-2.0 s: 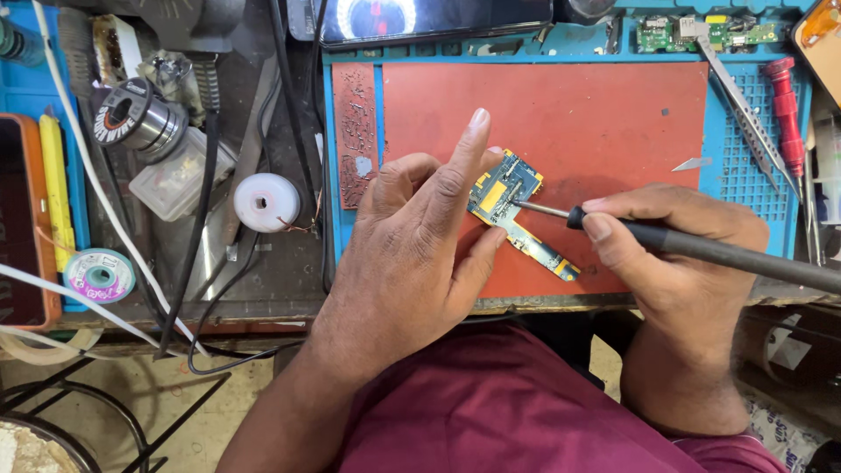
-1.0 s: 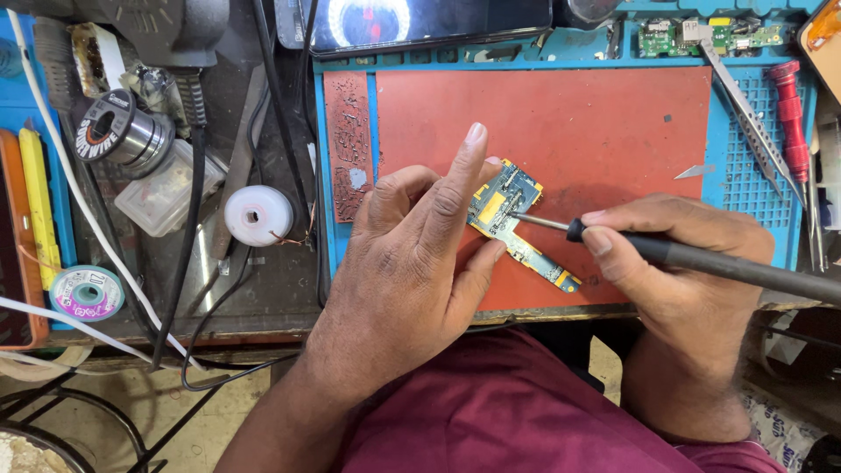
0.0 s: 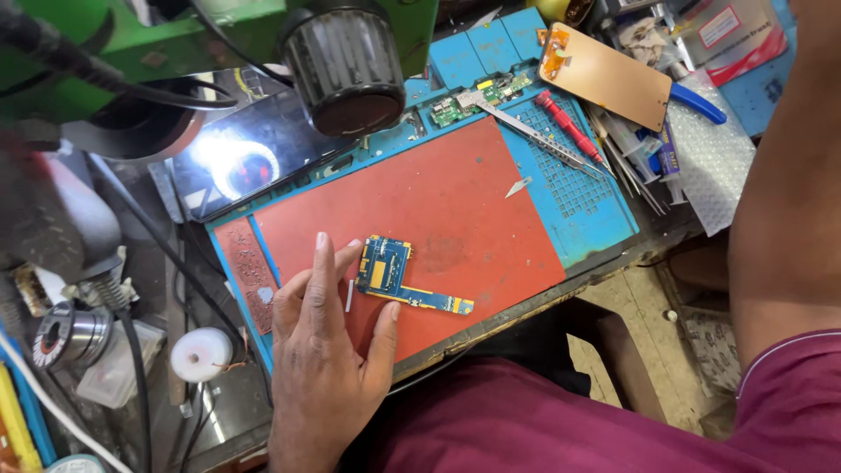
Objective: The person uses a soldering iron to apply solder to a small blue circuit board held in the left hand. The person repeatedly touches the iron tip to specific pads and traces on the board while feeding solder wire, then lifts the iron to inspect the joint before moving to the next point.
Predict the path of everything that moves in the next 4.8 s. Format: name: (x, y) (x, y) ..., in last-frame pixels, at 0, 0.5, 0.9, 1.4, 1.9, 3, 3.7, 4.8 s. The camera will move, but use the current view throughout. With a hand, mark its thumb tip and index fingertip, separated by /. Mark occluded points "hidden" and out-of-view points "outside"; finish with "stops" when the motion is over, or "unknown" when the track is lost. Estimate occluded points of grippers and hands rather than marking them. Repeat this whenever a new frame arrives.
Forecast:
left hand: (393, 309)/(318, 234) (393, 308)/(319, 231) (393, 307)/(319, 234) (392, 307)/(320, 230) (393, 307)/(321, 231) (394, 303)/(321, 229) (404, 300)/(338, 234) (407, 299)/(338, 228)
right hand: (655, 43)/(661, 32) (624, 29)/(628, 18) (618, 34)/(622, 21) (610, 39)/(615, 22) (610, 42)/(614, 23) (635, 107)/(644, 75) (483, 300)/(487, 273) (476, 301)/(478, 273)

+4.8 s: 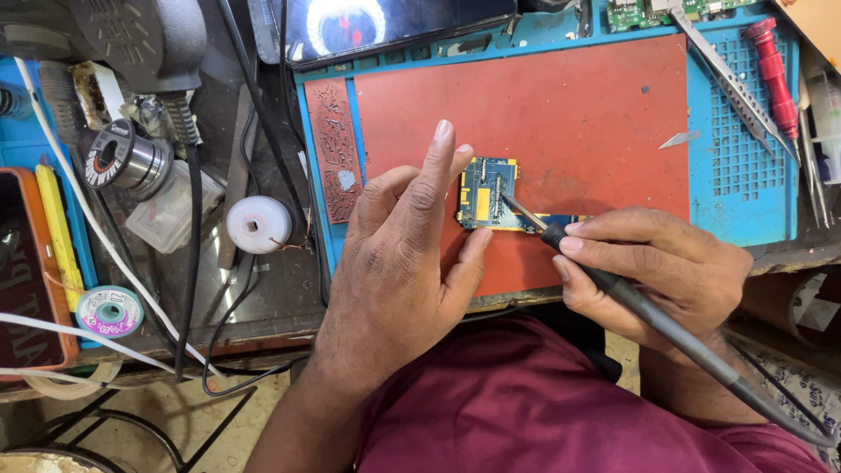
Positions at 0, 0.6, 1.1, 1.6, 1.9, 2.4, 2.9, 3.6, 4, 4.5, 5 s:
right hand: (560, 259)/(579, 229) (561, 260)/(577, 232) (559, 266)/(576, 240) (565, 270)/(581, 243) (564, 279)/(580, 253) (564, 282)/(579, 256) (565, 273)/(585, 242) (560, 253)/(583, 225) (561, 253)/(582, 225) (562, 257)/(582, 232) (562, 276)/(583, 245)

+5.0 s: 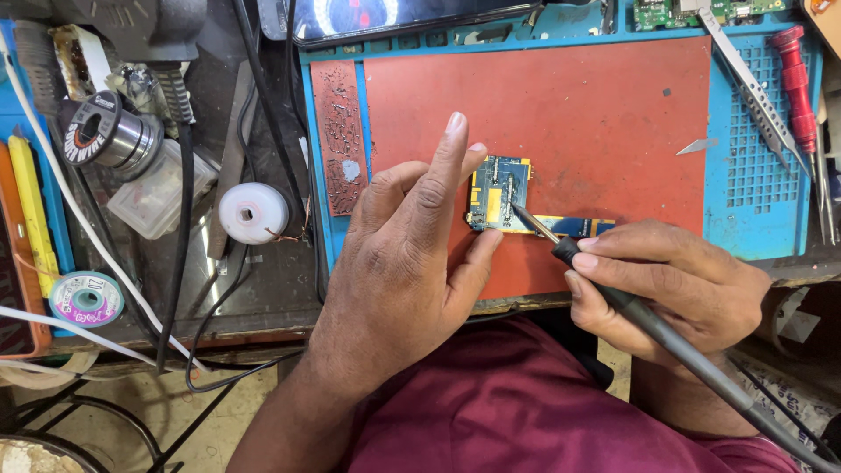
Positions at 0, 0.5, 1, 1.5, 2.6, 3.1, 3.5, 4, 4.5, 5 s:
black-handled soldering iron: (654, 326) (656, 331) (659, 331) (660, 319) (661, 325) (663, 333) (667, 314) (648, 296) stops
right hand: (566, 281)/(590, 250) (567, 288)/(588, 260) (569, 283)/(590, 259) (570, 273)/(595, 243) (571, 275)/(593, 249) (572, 290)/(595, 264) (572, 267)/(577, 269) (557, 246)/(579, 215) stops

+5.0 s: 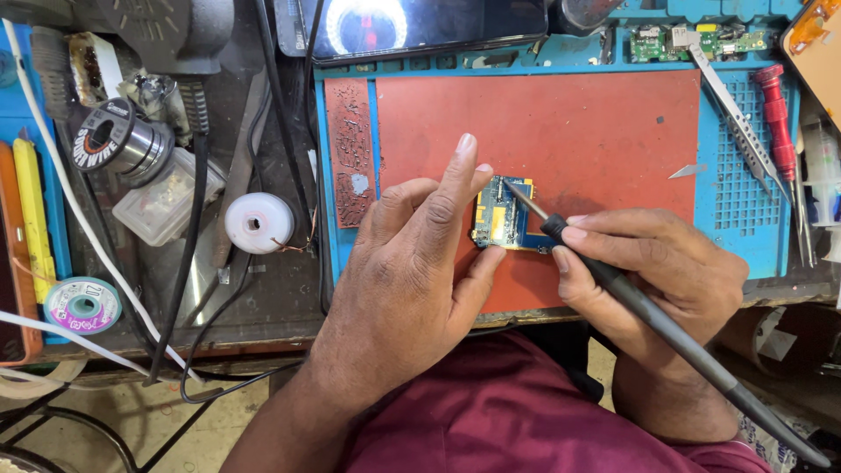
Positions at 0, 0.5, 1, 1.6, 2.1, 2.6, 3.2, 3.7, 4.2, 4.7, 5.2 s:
black-handled soldering iron: (644, 309) (641, 313) (642, 321) (641, 314) (654, 331) (659, 340) (639, 315) (672, 342) (654, 323) (655, 322) (654, 338)
right hand: (557, 257)/(578, 228) (556, 264)/(576, 235) (557, 271)/(577, 245) (558, 266)/(580, 239) (569, 277)/(590, 257) (570, 283)/(596, 256) (555, 265)/(577, 236) (583, 289)/(606, 265) (567, 271)/(590, 246) (570, 271)/(593, 247) (571, 290)/(592, 265)

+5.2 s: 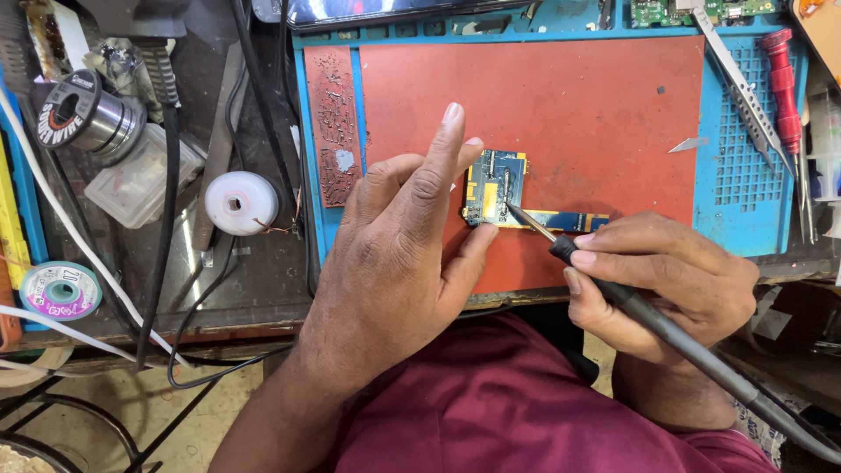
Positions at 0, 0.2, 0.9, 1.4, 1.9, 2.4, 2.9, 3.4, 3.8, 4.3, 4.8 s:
right hand: (566, 270)/(588, 244) (567, 276)/(590, 249) (562, 264)/(587, 240) (564, 269)/(588, 242) (559, 257)/(568, 265) (565, 250)/(590, 225) (562, 261)/(587, 242) (568, 279)/(591, 255) (567, 281)/(590, 258) (567, 277)/(589, 253) (564, 260)/(590, 238)

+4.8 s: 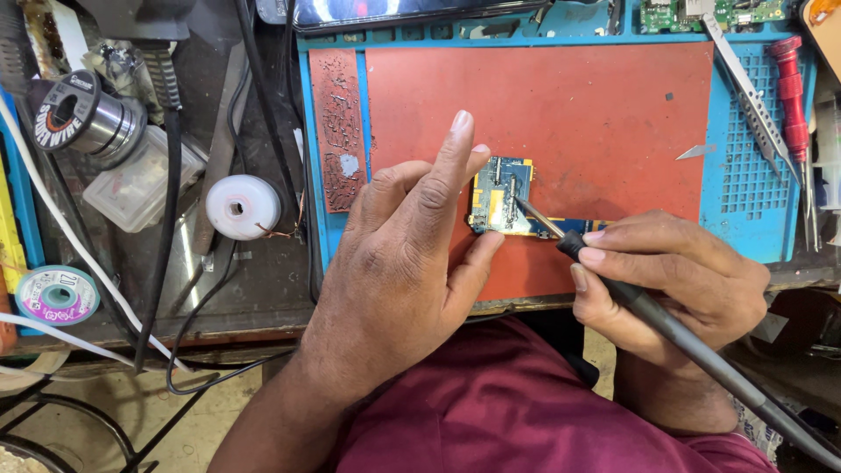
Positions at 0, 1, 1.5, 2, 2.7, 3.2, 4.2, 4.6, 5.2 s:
right hand: (568, 266)/(595, 244) (571, 263)/(594, 241) (572, 282)/(596, 258) (570, 282)/(595, 260) (568, 257)/(594, 235) (569, 264)/(594, 243) (568, 285)/(594, 265) (571, 280)/(595, 257) (569, 264)/(596, 242)

